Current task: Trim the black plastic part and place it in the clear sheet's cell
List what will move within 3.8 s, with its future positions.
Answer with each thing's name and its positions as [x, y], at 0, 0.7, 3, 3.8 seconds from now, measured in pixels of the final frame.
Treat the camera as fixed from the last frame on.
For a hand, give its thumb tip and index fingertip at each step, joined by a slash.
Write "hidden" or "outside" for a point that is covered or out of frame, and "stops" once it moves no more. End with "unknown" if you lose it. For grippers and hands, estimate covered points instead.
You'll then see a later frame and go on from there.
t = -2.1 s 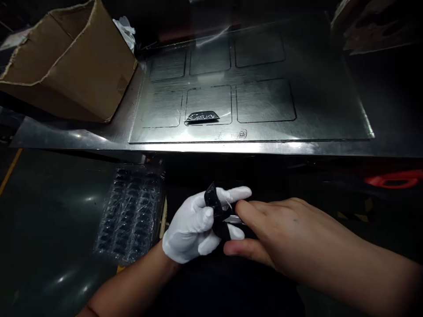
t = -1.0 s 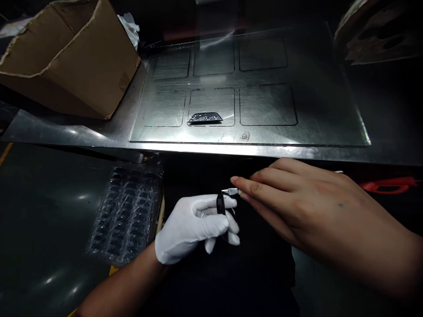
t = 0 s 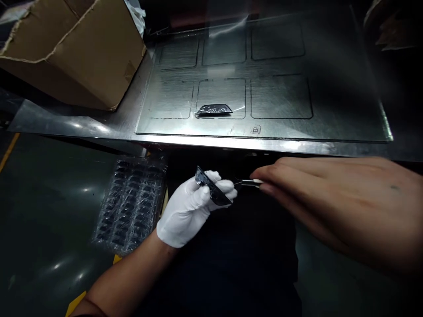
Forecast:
black plastic part: [213, 188] [211, 188] [234, 175] hidden
cream utility knife: [261, 182] [254, 199] [372, 102] [372, 102]
red-handled scissors: [421, 182] [421, 182] [331, 222] [288, 223]
left hand: [212, 187]/[218, 177] [215, 186]/[215, 175] [235, 173]/[231, 173] [223, 181]/[221, 178]
right hand: [266, 191]/[256, 181] [273, 207]/[254, 207] [309, 231]/[303, 225] [292, 233]/[289, 229]

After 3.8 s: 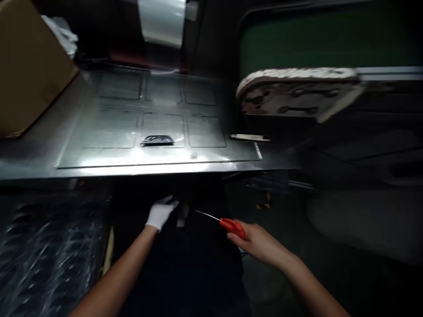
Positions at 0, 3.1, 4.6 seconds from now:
red-handled scissors: [228, 225] [277, 183] [277, 183]
left hand: [179, 200]/[176, 197] [188, 248]/[176, 233] [127, 139]/[137, 131]
right hand: [232, 233]/[230, 230] [200, 222]/[198, 221] [169, 125]/[178, 128]

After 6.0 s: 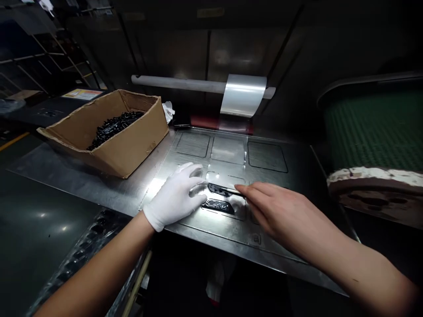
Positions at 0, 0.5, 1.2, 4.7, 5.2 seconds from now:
black plastic part: [219, 189] [219, 189] [219, 189] [224, 184] [227, 171]
cream utility knife: [248, 195] [232, 191] [293, 205] [306, 213] [306, 213]
left hand: [206, 192]/[212, 187] [207, 197]/[209, 191] [214, 205]/[218, 208] [230, 184]/[233, 186] [226, 176]/[235, 174]
right hand: [252, 200]/[235, 187] [241, 200]/[220, 191] [301, 215]/[289, 197] unknown

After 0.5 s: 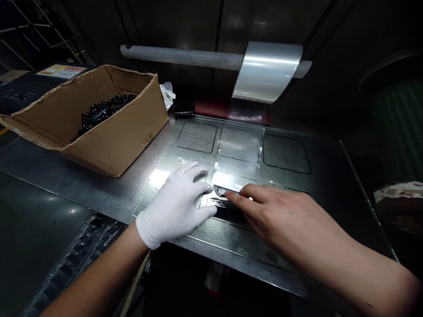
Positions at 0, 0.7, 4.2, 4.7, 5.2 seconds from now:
black plastic part: [223, 191] [223, 191] [231, 185] [236, 171] [234, 200]
cream utility knife: [245, 198] [320, 217] [332, 226] stops
left hand: [214, 204]/[216, 197] [222, 216]/[227, 218] [242, 190]/[245, 191] [238, 179]/[248, 176] [237, 217]/[238, 215]
right hand: [254, 209]/[229, 197] [330, 231]/[314, 207] unknown

